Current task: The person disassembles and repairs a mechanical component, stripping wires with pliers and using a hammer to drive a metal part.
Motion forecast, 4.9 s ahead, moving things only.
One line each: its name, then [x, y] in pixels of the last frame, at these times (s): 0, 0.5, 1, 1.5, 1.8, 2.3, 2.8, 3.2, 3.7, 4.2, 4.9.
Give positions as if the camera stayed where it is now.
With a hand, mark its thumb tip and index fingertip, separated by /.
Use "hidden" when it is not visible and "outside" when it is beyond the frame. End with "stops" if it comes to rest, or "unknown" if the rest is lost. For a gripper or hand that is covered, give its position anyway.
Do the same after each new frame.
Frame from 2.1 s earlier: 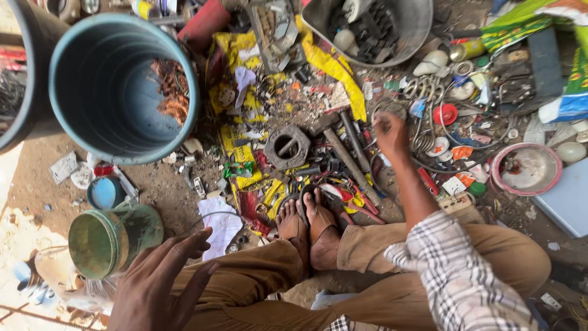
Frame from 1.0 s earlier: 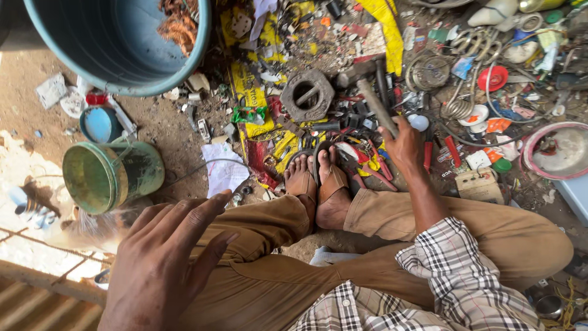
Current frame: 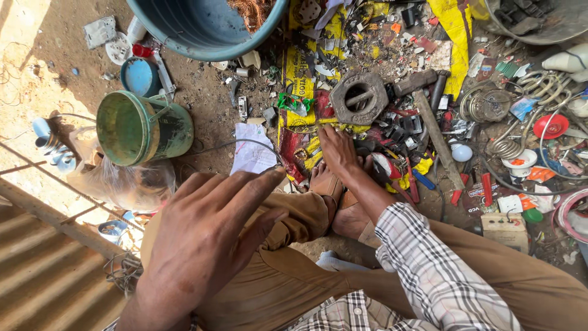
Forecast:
hammer with wooden handle: [432, 127] [432, 127] [432, 127] [432, 127] [432, 127] [432, 127] [432, 127] [432, 127] [432, 127] [432, 127] [434, 109]
small cylindrical metal part: hidden hidden hidden hidden hidden hidden [479, 68] [537, 38] [446, 113] [369, 148] [333, 111]
left hand: [280, 216]/[278, 170] [278, 228]/[275, 178] [280, 217]/[280, 172] [290, 201]/[296, 167] [295, 178]/[300, 149] [296, 167]/[301, 147] [322, 166]/[321, 147] [326, 158]/[322, 143] [381, 165]/[379, 118] [365, 160]/[364, 142] [343, 113]/[334, 99]
right hand: [328, 138]/[320, 126] [402, 122]/[404, 104] [379, 18]/[371, 7] [360, 3]/outside [344, 12]/outside [369, 31]/[388, 3] [501, 41]/[489, 41] [545, 27]/[541, 19] [456, 121]/[443, 103] [386, 152]/[391, 138] [432, 134]/[445, 132]

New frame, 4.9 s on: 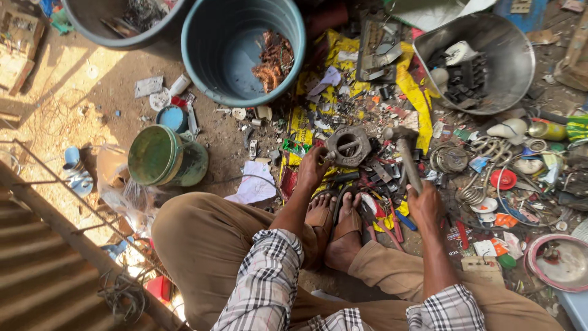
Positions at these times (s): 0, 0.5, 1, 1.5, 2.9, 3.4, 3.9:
hammer with wooden handle: [408, 164] [382, 171] [386, 167] [360, 181] [356, 175] [358, 171] [365, 174]
right hand: [407, 183]/[419, 183] [389, 198]/[403, 193] [387, 193]/[393, 192] [367, 204]/[376, 206] [365, 198]/[372, 203] [365, 196]/[374, 200] [371, 197]/[379, 203]

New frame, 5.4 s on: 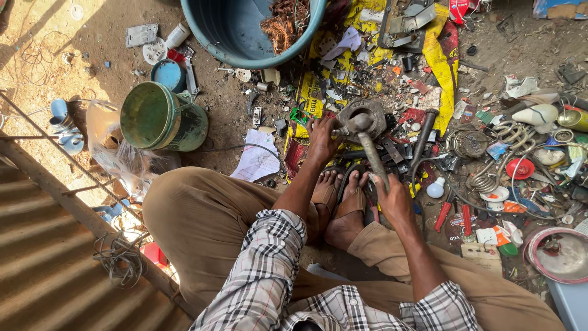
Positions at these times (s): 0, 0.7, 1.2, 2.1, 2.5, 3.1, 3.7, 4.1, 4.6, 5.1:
hammer with wooden handle: [372, 154] [412, 149] [421, 151] stops
small cylindrical metal part: [338, 132] [357, 130] [379, 155] [387, 161] [410, 158] [416, 154] [407, 161] [394, 153] [380, 160] [380, 158]
left hand: [347, 136]/[343, 121] [366, 136]/[368, 124] [379, 154]/[385, 151] [379, 159]/[371, 165] [376, 151]/[373, 158] [252, 128]/[239, 122] [315, 132]/[311, 116] [383, 166]/[384, 141] [382, 169]/[384, 157] [380, 160]/[381, 151]
right hand: [378, 177]/[384, 183] [409, 164]/[421, 154] [387, 164]/[393, 150] [391, 169]/[392, 153] [411, 163]/[413, 153] [405, 160]/[411, 145] [402, 174]/[410, 152] [390, 173]/[402, 149] [378, 168]/[386, 155] [384, 164]/[388, 155]

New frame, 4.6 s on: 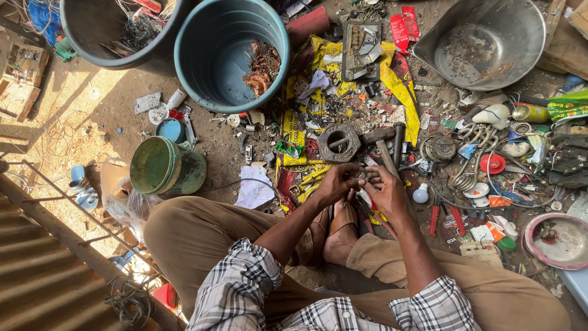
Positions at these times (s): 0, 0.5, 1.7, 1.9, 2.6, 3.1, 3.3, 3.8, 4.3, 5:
hammer with wooden handle: [387, 159] [387, 159] [386, 157] [389, 147] [351, 158] [343, 160] [346, 158] [394, 154] [387, 157] [417, 158]
small cylindrical metal part: [362, 176] [361, 173] [319, 152] [323, 153] [326, 154] [325, 154] [324, 154] [316, 147] [173, 51] hidden
large black tub of wire scrap: [124, 26] [124, 26] [124, 26] [124, 26] [124, 26] [124, 26] [124, 26] [124, 26] [62, 65] [127, 75]
left hand: [364, 182]/[365, 172] [361, 175]/[362, 167] [323, 152]/[318, 141] [326, 151]/[321, 143] [323, 156]/[322, 148] [321, 156]/[322, 147] [322, 154]/[320, 148] [319, 145]/[315, 142] [156, 46]/[170, 49] [209, 138]/[199, 124]
right hand: [361, 183]/[367, 170] [365, 178]/[367, 169] [388, 172]/[399, 164] [390, 167]/[394, 175] [361, 182]/[372, 186] [358, 181]/[369, 186] [360, 178]/[369, 181] [400, 167]/[411, 177] [390, 164]/[400, 175] [413, 179]/[426, 184]

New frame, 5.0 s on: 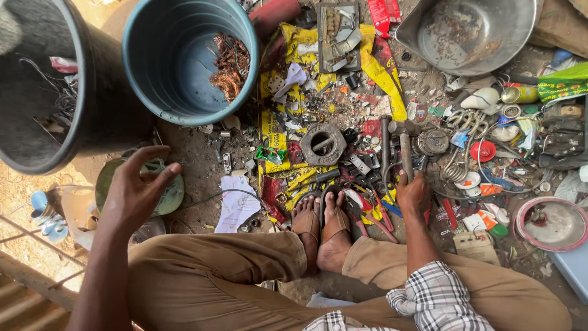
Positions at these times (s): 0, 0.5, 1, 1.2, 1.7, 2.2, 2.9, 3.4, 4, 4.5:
hammer with wooden handle: [406, 154] [403, 161] [399, 169] stops
tiny brass piece: hidden hidden hidden [369, 118] [364, 224] [363, 236] [363, 239] [364, 234] [351, 233] [337, 216]
left hand: [174, 164]/[160, 146] [188, 175]/[175, 159] [192, 180]/[180, 163] [210, 181]/[201, 161] [365, 237]/[360, 213] [356, 244]/[359, 226] [356, 248]/[359, 238] [358, 245]/[363, 229] [353, 239]/[349, 228] [336, 220]/[339, 209]
right hand: [401, 169]/[415, 172] [369, 111]/[364, 103] [363, 109]/[361, 104] [369, 120]/[370, 116] [374, 223]/[375, 216] [369, 242]/[383, 231] [370, 244]/[387, 231] [372, 239]/[383, 228] [360, 231]/[365, 217] [371, 216]/[374, 216]

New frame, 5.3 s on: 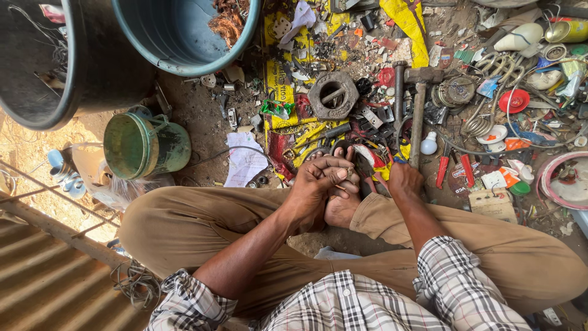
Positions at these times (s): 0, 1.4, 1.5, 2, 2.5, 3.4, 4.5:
tiny brass piece: [349, 172] [353, 176] [353, 177] [353, 182] [351, 187] [337, 168] [346, 164]
thin red screwdriver: hidden [381, 203] [382, 205] [381, 208] [379, 212] hidden [414, 200]
pliers with faded red handles: [377, 184] [377, 184] [377, 184] [377, 184] [377, 184] [380, 183] [385, 201]
left hand: [343, 172]/[349, 167] [348, 179]/[351, 173] [349, 182]/[350, 177] [350, 186]/[349, 183] [349, 191]/[349, 188] [334, 169]/[340, 163] [337, 164]/[343, 153]
right hand: [377, 174]/[396, 178] [398, 223]/[392, 212] [398, 225]/[390, 214] [397, 231]/[391, 217] [398, 233]/[393, 219] [386, 168]/[394, 160] [392, 224]/[393, 219]

